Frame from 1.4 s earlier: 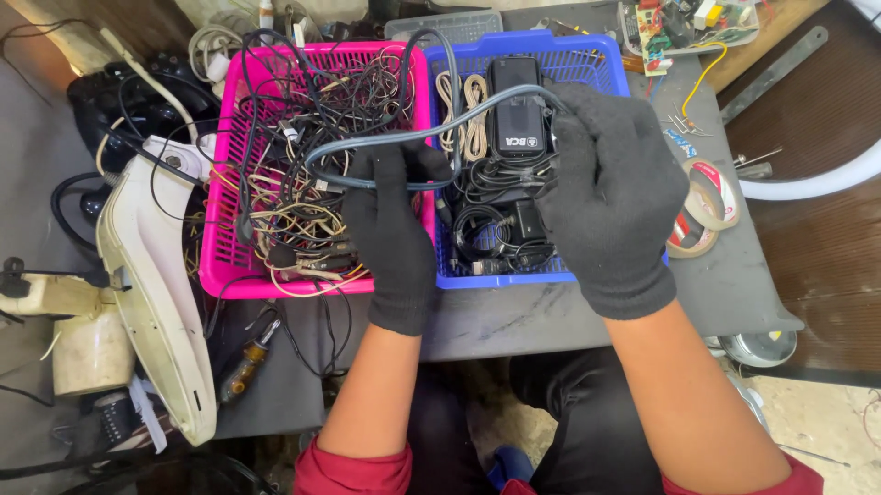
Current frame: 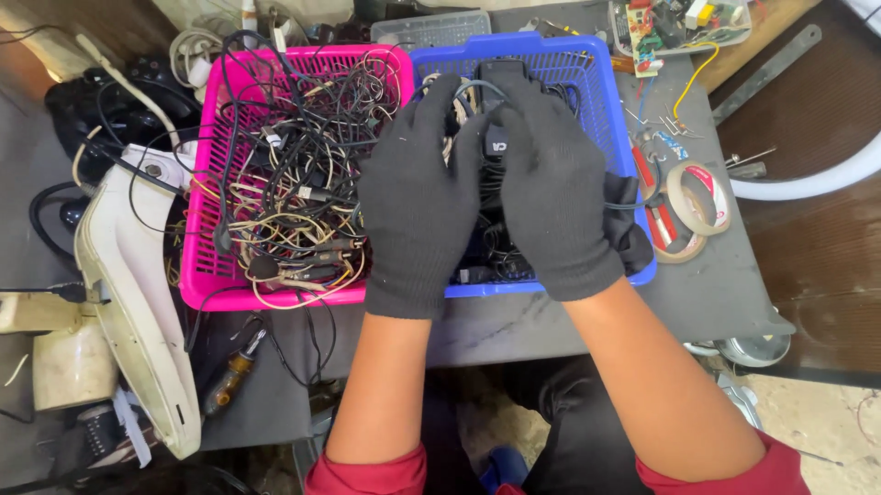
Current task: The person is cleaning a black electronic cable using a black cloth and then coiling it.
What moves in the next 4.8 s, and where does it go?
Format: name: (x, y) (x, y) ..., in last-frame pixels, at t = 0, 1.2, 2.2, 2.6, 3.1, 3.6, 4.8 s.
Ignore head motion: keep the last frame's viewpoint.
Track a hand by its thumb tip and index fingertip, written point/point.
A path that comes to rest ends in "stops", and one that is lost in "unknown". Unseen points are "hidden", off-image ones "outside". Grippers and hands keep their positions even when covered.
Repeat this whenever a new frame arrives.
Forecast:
dark blue-gray audio cable: (475, 85) (438, 176) (472, 192) (458, 204) (482, 206) (488, 175) (472, 162)
left hand: (480, 116)/(459, 78) (313, 121)/(332, 109) (365, 118)/(408, 133) (413, 117)/(451, 116) (459, 128)/(486, 112) (436, 126)/(377, 92) (468, 131)/(498, 129)
right hand: (517, 111)/(497, 73) (519, 171)/(506, 168) (573, 114)/(658, 44) (511, 136)/(497, 92) (550, 125)/(520, 140) (682, 93)/(619, 79) (472, 165)/(463, 157)

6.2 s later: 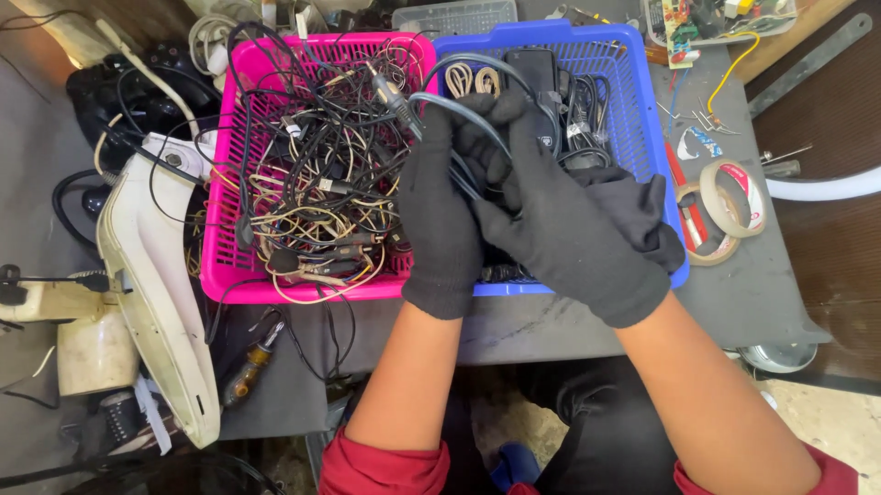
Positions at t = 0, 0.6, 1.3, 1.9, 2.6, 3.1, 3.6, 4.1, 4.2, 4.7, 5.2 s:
dark blue-gray audio cable: (475, 138) (457, 135) (458, 170) (490, 175) (486, 172) (487, 165) (491, 132) (484, 132) (489, 139) (484, 144) (468, 101)
left hand: (434, 109)/(489, 106) (479, 121)/(504, 115) (432, 109)/(471, 126) (456, 115)/(485, 122) (440, 114)/(459, 122) (450, 116)/(470, 125) (486, 118)/(465, 106) (452, 115)/(436, 127) (462, 118)/(446, 123) (475, 125)/(499, 128) (472, 119)/(497, 92)
right hand: (474, 206)/(506, 106) (481, 189)/(494, 106) (476, 212)/(476, 205) (533, 149)/(549, 158) (564, 121)/(564, 102) (584, 110)/(591, 115) (634, 89)/(648, 80) (578, 123)/(609, 79) (580, 133)/(579, 79) (528, 158)/(530, 66) (524, 184)/(509, 90)

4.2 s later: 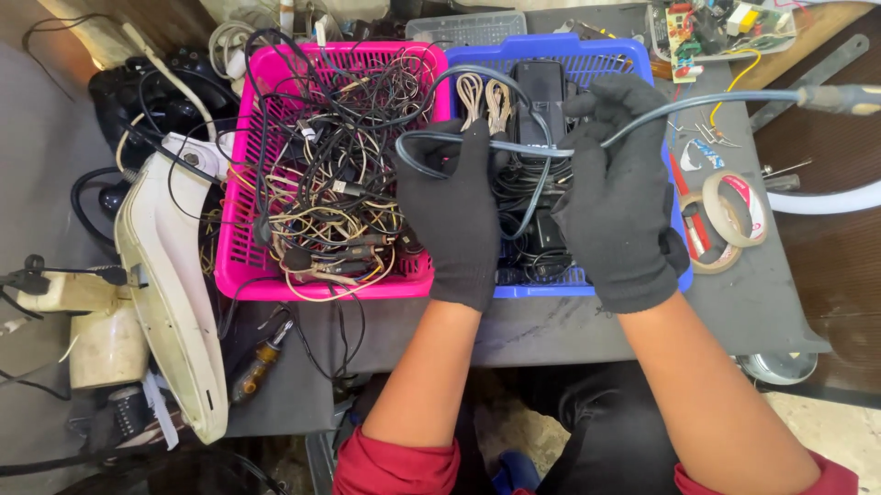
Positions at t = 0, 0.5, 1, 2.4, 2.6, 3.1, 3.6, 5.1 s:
dark blue-gray audio cable: (502, 146) (498, 150) (482, 109) (479, 155) (490, 158) (499, 159) (455, 165) (473, 169)
left hand: (476, 125)/(460, 130) (490, 131)/(512, 135) (488, 126)/(511, 101) (413, 122)/(411, 98) (411, 121)/(449, 138) (429, 120)/(477, 134) (395, 116)/(473, 174) (402, 111)/(465, 149)
right hand: (591, 141)/(593, 90) (539, 165)/(544, 77) (534, 190)/(523, 100) (498, 196)/(512, 234) (494, 198)/(490, 213) (499, 210)/(494, 225) (498, 229)/(528, 249) (486, 217)/(484, 160)

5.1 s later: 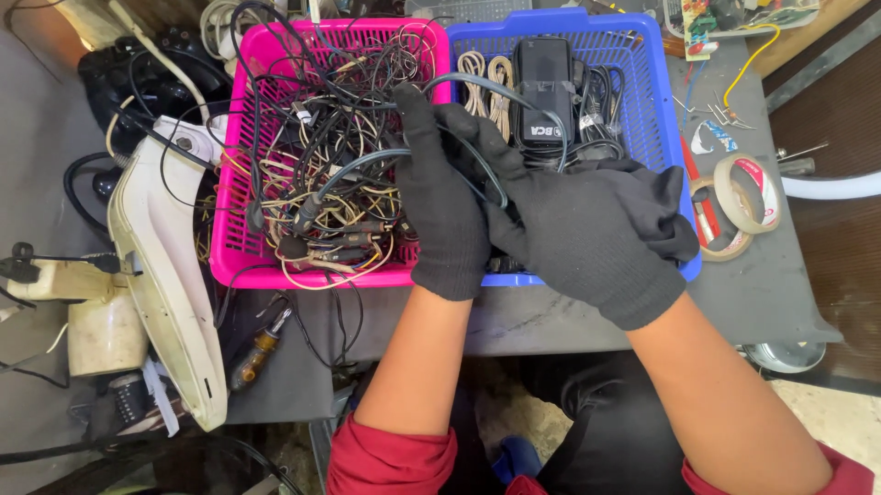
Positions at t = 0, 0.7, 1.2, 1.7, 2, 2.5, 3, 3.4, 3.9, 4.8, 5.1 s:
dark blue-gray audio cable: (475, 155) (491, 155) (501, 163) (420, 130) (491, 122) (509, 143) (486, 139) (480, 138) (471, 149) stops
left hand: (400, 94)/(466, 134) (441, 98)/(497, 137) (466, 98)/(501, 157) (500, 104)/(514, 156) (513, 112)/(525, 158) (491, 111)/(513, 160) (440, 100)/(498, 102) (445, 103)/(496, 109) (449, 104)/(482, 132) (444, 114)/(483, 121) (439, 117)/(461, 125)
right hand: (488, 205)/(486, 146) (503, 209)/(490, 135) (546, 184)/(533, 96) (428, 167)/(415, 160) (502, 94)/(484, 72) (539, 111)/(532, 93) (517, 171)/(499, 124) (518, 179)/(489, 144) (517, 189)/(469, 145) (511, 182)/(481, 157) (516, 208)/(512, 159)

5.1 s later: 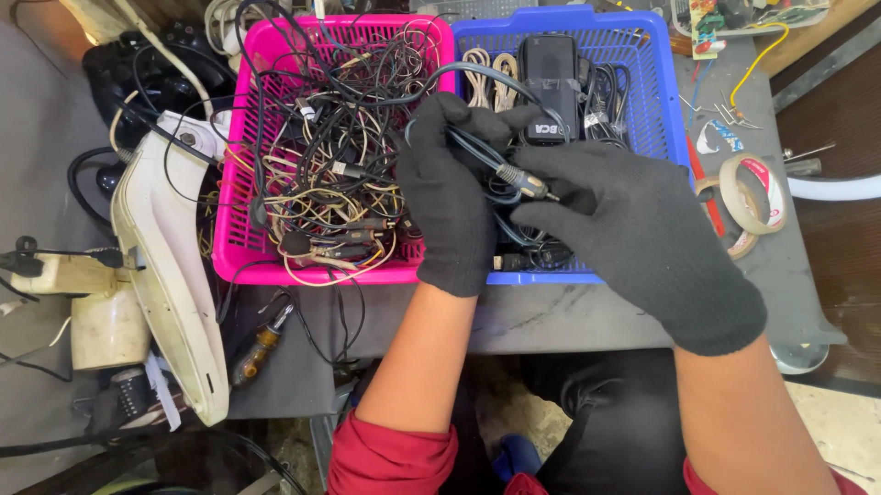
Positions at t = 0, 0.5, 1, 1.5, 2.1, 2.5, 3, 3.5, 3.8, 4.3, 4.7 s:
dark blue-gray audio cable: (479, 151) (481, 152) (484, 148) (490, 156) (497, 157) (499, 157) (501, 164) (518, 148) (523, 146) (520, 146) (507, 140)
left hand: (444, 115)/(467, 123) (434, 113)/(462, 123) (428, 104)/(464, 123) (409, 107)/(485, 123) (422, 116)/(489, 110) (430, 113)/(492, 105) (433, 96)/(515, 82) (480, 113)/(521, 110) (490, 110)/(523, 110) (487, 105)/(533, 142) (439, 114)/(478, 139)
right hand: (520, 208)/(518, 158) (520, 192)/(518, 166) (511, 190)/(515, 169) (514, 184)/(511, 160) (510, 172)/(516, 153) (514, 171)/(535, 157) (546, 139)/(548, 118) (579, 123)/(567, 92) (581, 125)/(568, 96) (545, 140)/(537, 110) (512, 188)/(514, 135)

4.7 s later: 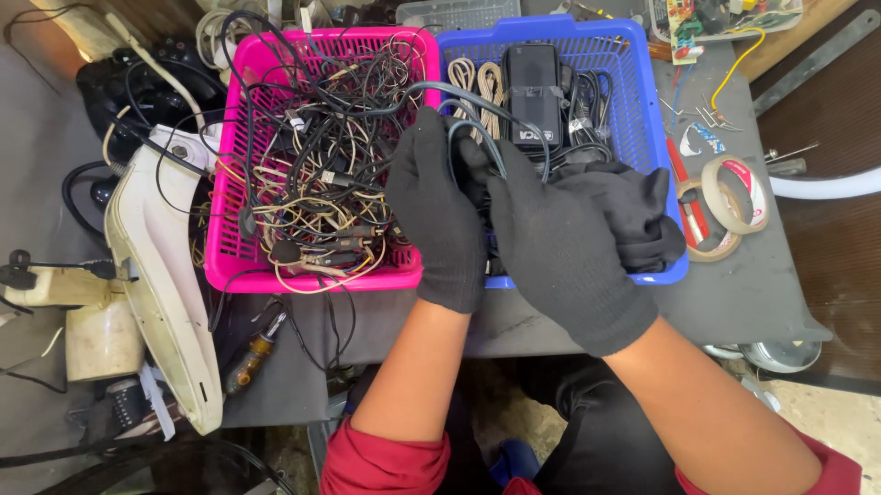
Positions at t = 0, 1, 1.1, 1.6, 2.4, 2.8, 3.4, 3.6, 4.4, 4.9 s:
dark blue-gray audio cable: (489, 144) (542, 126) (532, 113) (486, 119) (513, 118) (517, 119) (499, 117) (514, 112) (504, 110) (505, 115)
left hand: (421, 121)/(461, 144) (525, 134)/(537, 138) (506, 130)/(520, 134) (436, 113)/(447, 167) (461, 113)/(483, 154) (465, 113)/(471, 176) (470, 112)/(472, 186) (494, 117)/(486, 161) (470, 112)/(503, 147) (525, 119)/(507, 149)
right hand: (496, 191)/(497, 140) (572, 136)/(571, 89) (555, 144)/(556, 83) (488, 178)/(512, 125) (540, 120)/(536, 95) (526, 131)/(523, 106) (529, 118)/(521, 67) (538, 109)/(532, 56) (538, 109)/(523, 59) (549, 106)/(523, 87)

